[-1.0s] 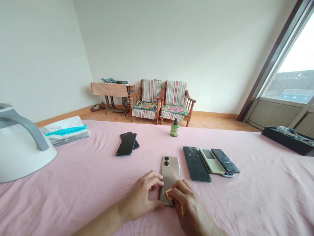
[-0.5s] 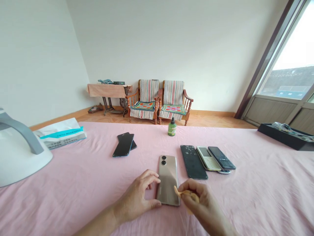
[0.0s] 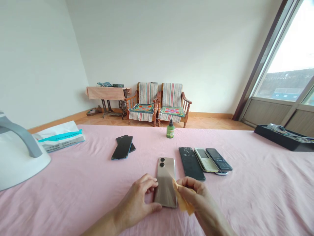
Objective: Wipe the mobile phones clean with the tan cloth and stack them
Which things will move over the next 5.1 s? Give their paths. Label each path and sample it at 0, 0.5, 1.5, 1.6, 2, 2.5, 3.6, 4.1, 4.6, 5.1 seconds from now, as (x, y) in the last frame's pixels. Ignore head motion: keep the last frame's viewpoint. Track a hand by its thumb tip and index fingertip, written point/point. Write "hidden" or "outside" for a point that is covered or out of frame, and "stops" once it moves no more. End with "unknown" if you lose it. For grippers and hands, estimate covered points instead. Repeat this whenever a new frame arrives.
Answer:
tan cloth: (183, 199) (161, 188) (155, 170) (156, 163) (180, 185) (207, 180) (207, 181) (202, 185) stops
gold-backed smartphone: (166, 182) (158, 168) (156, 177) (155, 177) (158, 174) (180, 162) (193, 162) stops
blue-backed smartphone: (122, 147) (122, 147) (122, 147) (122, 147) (122, 147) (122, 147) (122, 147) (125, 144) (123, 146) (132, 151)
left hand: (161, 209)/(162, 189) (154, 194)/(157, 186) (154, 180)/(150, 184) (155, 181)/(149, 185) (152, 177)/(148, 182) (177, 164)/(174, 168) (189, 172)/(184, 156) (132, 156)/(131, 145) (128, 151)/(111, 141) (130, 158)/(121, 142)
right hand: (177, 186)/(178, 191) (159, 178)/(158, 182) (161, 172)/(153, 172) (162, 167)/(155, 166) (179, 183)/(174, 185) (202, 177)/(200, 176) (203, 178)/(201, 176) (196, 185)/(195, 180) stops

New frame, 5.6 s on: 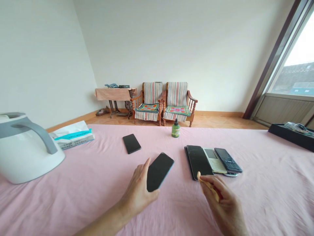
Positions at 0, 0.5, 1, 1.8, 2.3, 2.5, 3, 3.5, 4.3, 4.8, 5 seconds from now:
tan cloth: (209, 186) (209, 186) (209, 187) (169, 187) (167, 180) (167, 184) (162, 175) (162, 172) (167, 156) (164, 156) (164, 157)
blue-backed smartphone: (159, 172) (167, 180) (168, 181) (163, 180) (164, 178) stops
left hand: (155, 189)/(150, 159) (164, 199)/(155, 168) (161, 200)/(163, 175) (151, 203)/(159, 203) (159, 205)/(162, 201) (159, 199)/(163, 198) (158, 200)/(163, 198) (158, 200)/(162, 198) (158, 200)/(163, 198) (161, 205)/(162, 200) (162, 204)/(163, 200)
right hand: (202, 184)/(200, 180) (202, 184)/(201, 180) (202, 184)/(201, 181) (172, 186)/(169, 194) (172, 181)/(167, 187) (173, 182)/(168, 189) (168, 173)/(161, 177) (168, 170)/(161, 175) (168, 157)/(164, 162) stops

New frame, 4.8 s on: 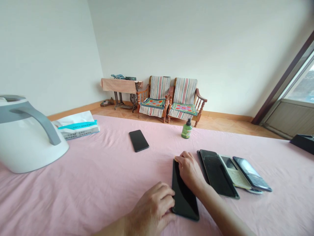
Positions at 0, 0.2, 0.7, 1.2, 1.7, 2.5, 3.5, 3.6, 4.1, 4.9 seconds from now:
tan cloth: (176, 159) (175, 160) (171, 160) (176, 159) (178, 160) (189, 161) (193, 187) (195, 198) (191, 191) (181, 169)
left hand: (175, 219)/(176, 213) (177, 217)/(178, 213) (179, 221)/(178, 214) (178, 221)/(176, 214) (178, 223)/(177, 215) (177, 220)/(182, 210) (181, 217)/(185, 208) stops
right hand: (181, 161)/(174, 164) (181, 161)/(174, 165) (178, 161)/(171, 163) (183, 160)/(177, 163) (184, 161)/(178, 164) (193, 163)/(188, 167) (203, 197)/(194, 198) (206, 207)/(195, 208) (201, 198)/(193, 203) (187, 172)/(181, 176)

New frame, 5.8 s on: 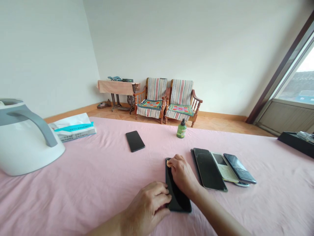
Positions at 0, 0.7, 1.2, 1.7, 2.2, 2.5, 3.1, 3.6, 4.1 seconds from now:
tan cloth: (169, 163) (177, 203) (177, 206) (179, 212) (187, 210) (187, 208) (182, 191) (182, 177) (170, 179)
left hand: (170, 211)/(176, 203) (166, 211)/(170, 175) (168, 210)/(170, 178) (165, 206)/(172, 184) (164, 205)/(173, 192) (167, 212)/(173, 191) (166, 211)/(173, 195) (167, 212)/(172, 195) (167, 210)/(171, 205)
right hand: (174, 164)/(167, 166) (187, 204)/(178, 213) (186, 209)/(176, 217) (190, 214)/(178, 223) (196, 214)/(187, 224) (197, 209)/(190, 217) (191, 193)/(183, 198) (189, 180)/(184, 187) (177, 182)/(170, 186)

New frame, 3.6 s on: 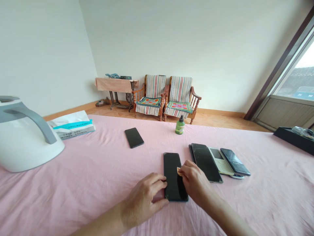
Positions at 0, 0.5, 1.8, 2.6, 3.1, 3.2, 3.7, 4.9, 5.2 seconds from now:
tan cloth: (180, 171) (168, 173) (173, 176) (167, 155) (163, 158) (164, 156) (162, 155) (171, 150) (170, 157)
blue-backed smartphone: (175, 176) (174, 176) (167, 169) (161, 166) stops
left hand: (165, 203)/(170, 187) (165, 201)/(169, 197) (164, 197)/(166, 185) (153, 184)/(152, 194) (153, 183)/(152, 192) (153, 183)/(151, 191) (153, 179)/(149, 189) stops
right hand: (187, 174)/(182, 180) (175, 175)/(168, 180) (170, 171)/(169, 175) (170, 160)/(160, 155) (167, 164)/(157, 160) (167, 161)/(158, 157) (165, 159)/(157, 157) (174, 151)/(168, 154) (171, 158)/(166, 157)

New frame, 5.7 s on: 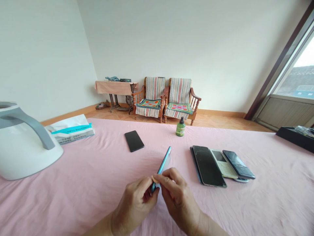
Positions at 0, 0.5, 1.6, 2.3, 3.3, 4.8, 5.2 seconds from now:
tan cloth: (156, 180) (179, 158) (177, 162) (175, 172) (175, 167) (173, 179) (188, 166)
blue-backed smartphone: (162, 168) (160, 170) (159, 170) (162, 175) (165, 178) (160, 181) (164, 168)
left hand: (154, 187)/(152, 196) (149, 183)/(147, 191) (150, 173)/(146, 182) (151, 173)/(149, 180) (161, 202)/(149, 202) (162, 154)/(161, 156) (149, 153)/(149, 155)
right hand: (164, 183)/(153, 176) (179, 151)/(176, 151) (180, 158)/(175, 160) (179, 179)/(174, 177) (177, 170)/(178, 175) (171, 171)/(168, 169) (186, 162)/(185, 162)

